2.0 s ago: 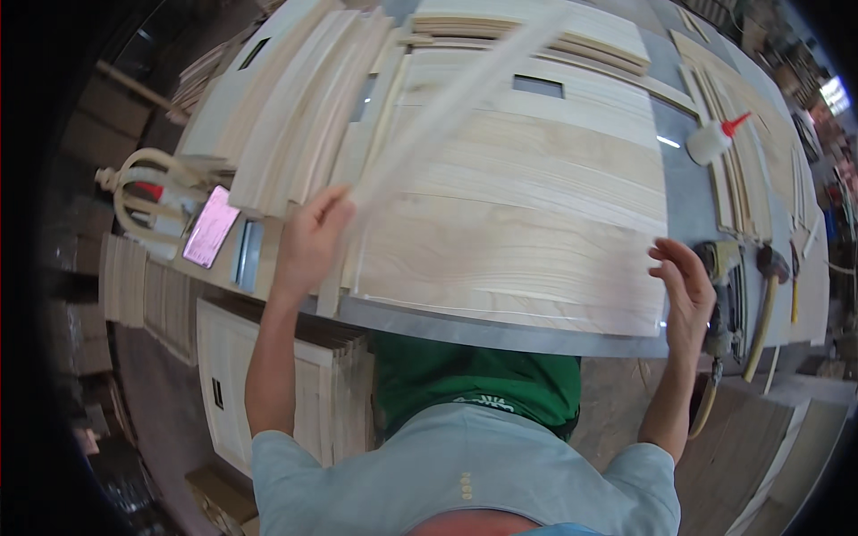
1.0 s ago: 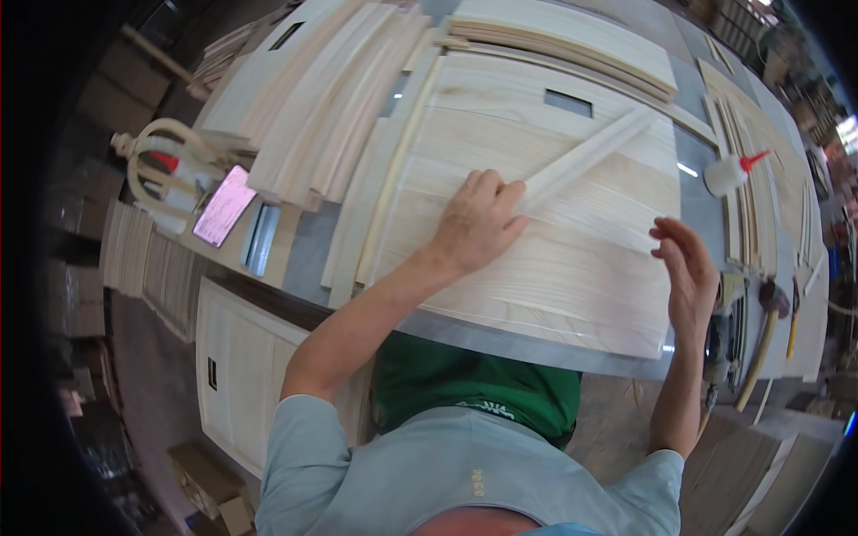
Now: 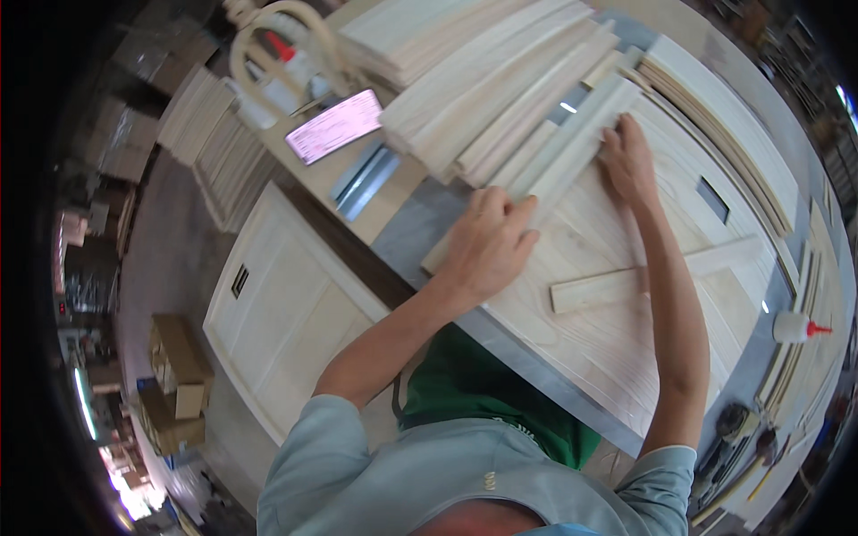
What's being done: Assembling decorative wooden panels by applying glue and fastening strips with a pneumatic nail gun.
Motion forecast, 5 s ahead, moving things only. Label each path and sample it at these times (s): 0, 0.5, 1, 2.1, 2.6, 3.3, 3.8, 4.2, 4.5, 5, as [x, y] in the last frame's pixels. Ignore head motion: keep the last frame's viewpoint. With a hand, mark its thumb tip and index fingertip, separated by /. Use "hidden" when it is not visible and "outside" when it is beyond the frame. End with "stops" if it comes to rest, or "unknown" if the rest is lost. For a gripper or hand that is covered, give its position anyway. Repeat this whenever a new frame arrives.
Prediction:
wide pale wooden strip: [560, 172] [561, 175] [567, 171] [566, 170] [556, 194] [565, 196] stops
left hand: [528, 233]/[527, 199] [535, 237]/[536, 203] [535, 236]/[538, 201] [540, 236]/[544, 201] [606, 153]/[609, 140] [616, 136]/[614, 129] [619, 134]/[618, 129] stops
right hand: [607, 130]/[616, 120] [609, 131]/[619, 117] [603, 132]/[619, 117] [602, 129]/[613, 123] [618, 136]/[617, 119] [695, 178]/[698, 147] [720, 452]/[745, 439] [713, 445]/[741, 436] stops

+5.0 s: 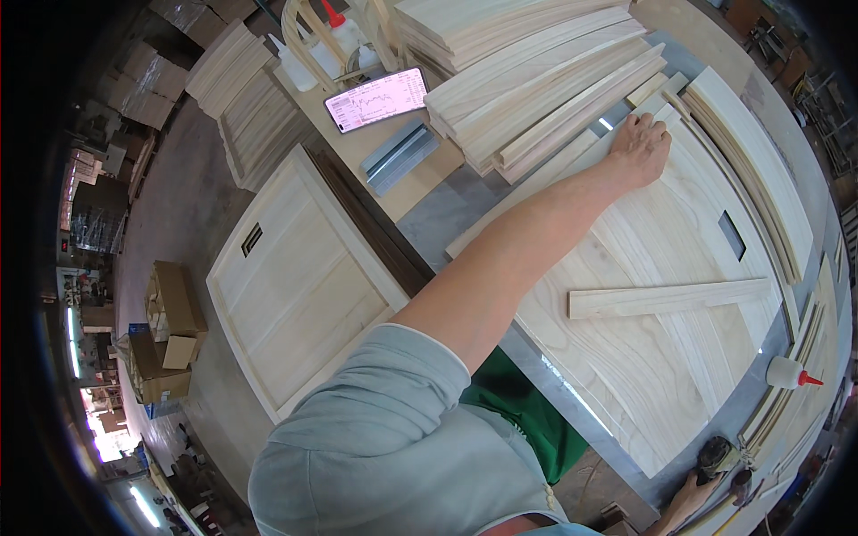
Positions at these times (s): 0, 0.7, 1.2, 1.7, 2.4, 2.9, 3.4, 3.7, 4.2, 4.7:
wide pale wooden strip: [594, 208] [600, 209] [601, 214] [593, 185] [589, 191] [557, 226] [564, 215] [581, 199] [572, 205] [576, 197]
pneumatic nail gun: [715, 466] [788, 447] [802, 173] [749, 90] [733, 98] [742, 257] [592, 383] [657, 412] [704, 456] [705, 449]
left hand: [654, 151]/[657, 148] [659, 152]/[661, 143] [660, 144]/[665, 127] [657, 140]/[667, 125] [657, 141]/[666, 125] [623, 186]/[636, 172] [485, 281]/[511, 261] [550, 243]/[570, 230] [587, 221]/[588, 216] [639, 172]/[642, 168]
right hand: [696, 474]/[722, 470] [788, 440]/[792, 440] [808, 211]/[807, 218] [729, 118]/[733, 128] [716, 124]/[722, 133] [772, 270]/[770, 276] [642, 365]/[655, 357] [673, 412]/[685, 409] [693, 467]/[697, 460] [688, 466]/[693, 458]

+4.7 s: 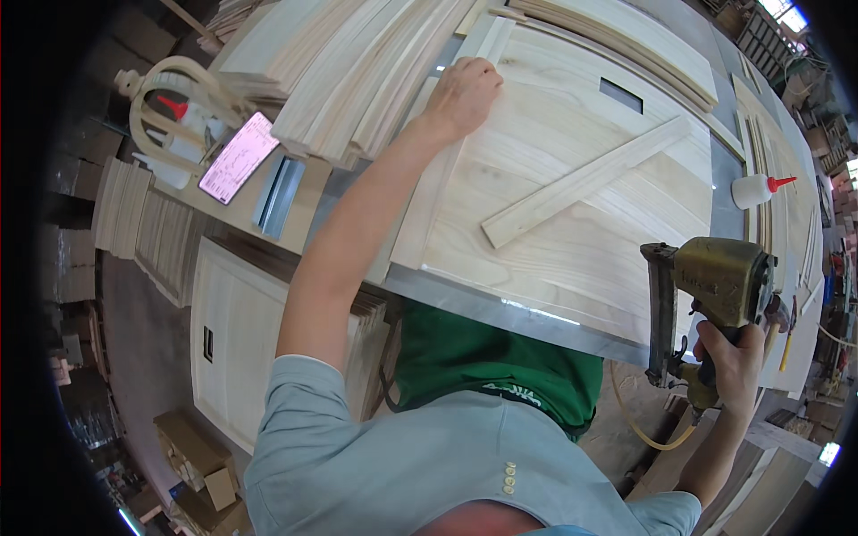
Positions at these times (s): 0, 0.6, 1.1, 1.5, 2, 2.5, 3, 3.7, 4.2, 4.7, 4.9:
wide pale wooden strip: [449, 145] [441, 156] [442, 158] [442, 155] [442, 158] [450, 157] [451, 160] [449, 157] [451, 173] [461, 172] [460, 173]
pneumatic nail gun: [711, 301] [714, 305] [712, 305] [713, 305] [712, 306] [708, 297] [705, 297] [702, 299] [692, 291] [682, 295] [669, 301]
left hand: [496, 90]/[497, 85] [496, 76]/[497, 77] [492, 75]/[497, 76] [494, 75]/[498, 77] [495, 75]/[500, 74] [465, 154]/[467, 150] [467, 150]/[468, 150] [467, 156]/[470, 154] [416, 268]/[432, 242] [422, 270]/[441, 241] [423, 271]/[442, 242]
right hand: [706, 326]/[707, 317] [709, 328]/[712, 319] [705, 328]/[707, 319] [706, 328]/[707, 321] [704, 331]/[706, 322] [701, 325]/[702, 313] [697, 326]/[700, 316] [695, 328]/[698, 320] [690, 322]/[696, 314] [683, 329]/[689, 318] [672, 334]/[680, 320]

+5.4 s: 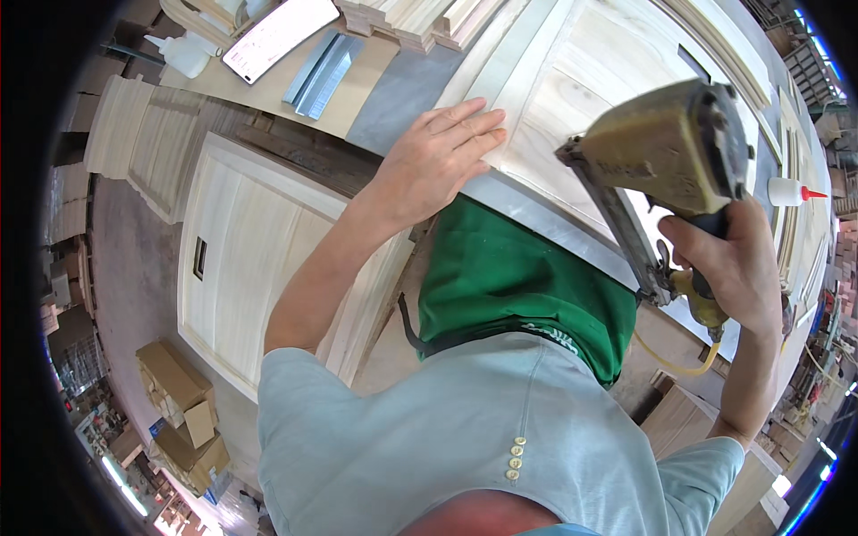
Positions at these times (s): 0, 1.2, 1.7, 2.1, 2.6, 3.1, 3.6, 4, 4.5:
wide pale wooden strip: [528, 67] [523, 61] [501, 75] [501, 78] [507, 80] [533, 56] [528, 64] [529, 61] [535, 56]
pneumatic nail gun: [664, 181] [737, 252] [746, 259] [746, 257] [747, 246] [698, 190] [606, 152] [586, 151] [594, 147]
left hand: [478, 167]/[502, 137] [570, 50]/[574, 47] [586, 15]/[586, 14] [588, 15]/[588, 14] [587, 15]/[589, 15] [501, 108]/[516, 89] [483, 158]/[490, 136] [486, 156]/[495, 135] [485, 159]/[500, 135]
right hand: [670, 226]/[673, 194] [733, 284]/[737, 277] [740, 287]/[742, 282] [742, 284]/[742, 282] [741, 275]/[742, 271] [706, 221]/[710, 213] [608, 194]/[616, 172] [593, 191]/[601, 168] [605, 187]/[613, 169]

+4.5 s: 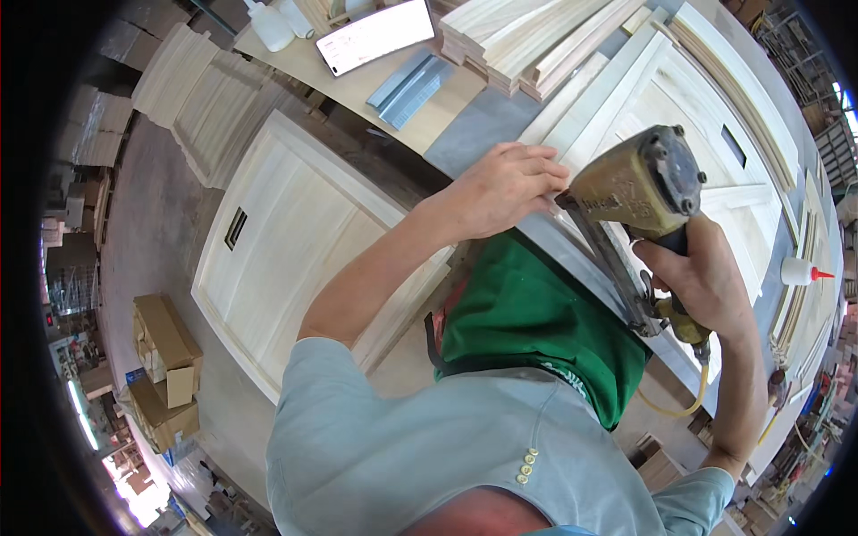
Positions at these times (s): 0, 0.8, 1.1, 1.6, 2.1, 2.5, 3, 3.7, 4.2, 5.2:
pneumatic nail gun: [641, 214] [782, 180] [781, 147] [770, 94] [720, 65] [714, 61] [715, 75] [700, 90] [695, 116] [672, 145]
left hand: [543, 205]/[560, 187] [601, 151]/[603, 122] [608, 144]/[608, 108] [599, 146]/[606, 109] [594, 148]/[602, 111] [596, 148]/[604, 111] [597, 143]/[606, 107] [547, 206]/[559, 166] unknown
right hand: [644, 249]/[652, 235] [779, 196]/[781, 201] [782, 161]/[784, 169] [770, 96]/[770, 105] [711, 54]/[714, 68] [705, 56]/[710, 69] [707, 68]/[713, 80] [694, 92]/[703, 102] [695, 140]/[700, 146] [668, 176]/[675, 173]

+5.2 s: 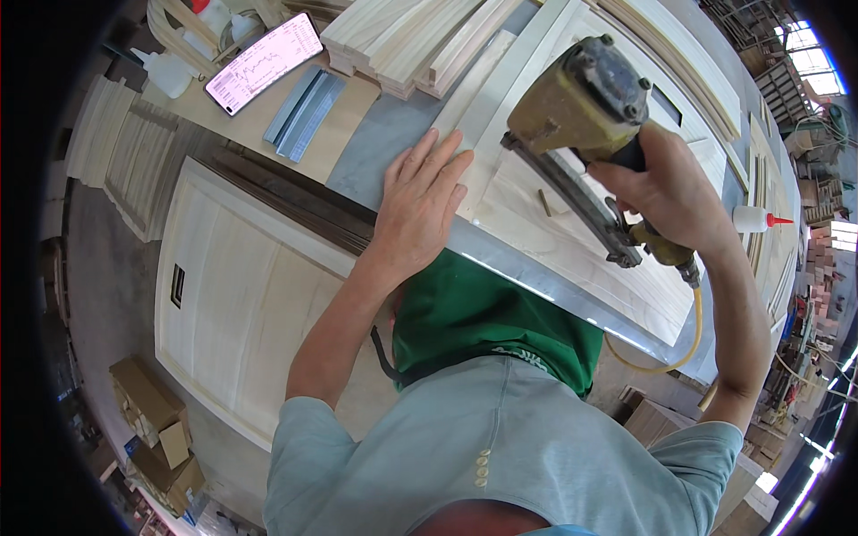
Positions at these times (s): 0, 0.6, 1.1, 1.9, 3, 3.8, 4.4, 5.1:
pneumatic nail gun: [590, 137] [742, 271] [717, 306] stops
thin wooden slat: hidden hidden hidden [758, 232] [636, 138] [686, 130] [667, 80] [669, 85]
thin wooden slat: hidden hidden hidden [755, 230] [611, 183] [627, 193] stops
left hand: [460, 191]/[468, 156] [446, 188]/[457, 158] [436, 175]/[449, 146] [398, 179]/[407, 147] [591, 164]/[621, 150] [652, 104]/[668, 88] [645, 59]/[650, 53] [641, 56]/[647, 51]
right hand: [591, 165]/[600, 157] [738, 294]/[736, 291] [699, 314]/[720, 306] [745, 275]/[746, 280] [701, 268]/[691, 266] [760, 218]/[758, 208] [737, 151]/[733, 153] [722, 153]/[720, 149]

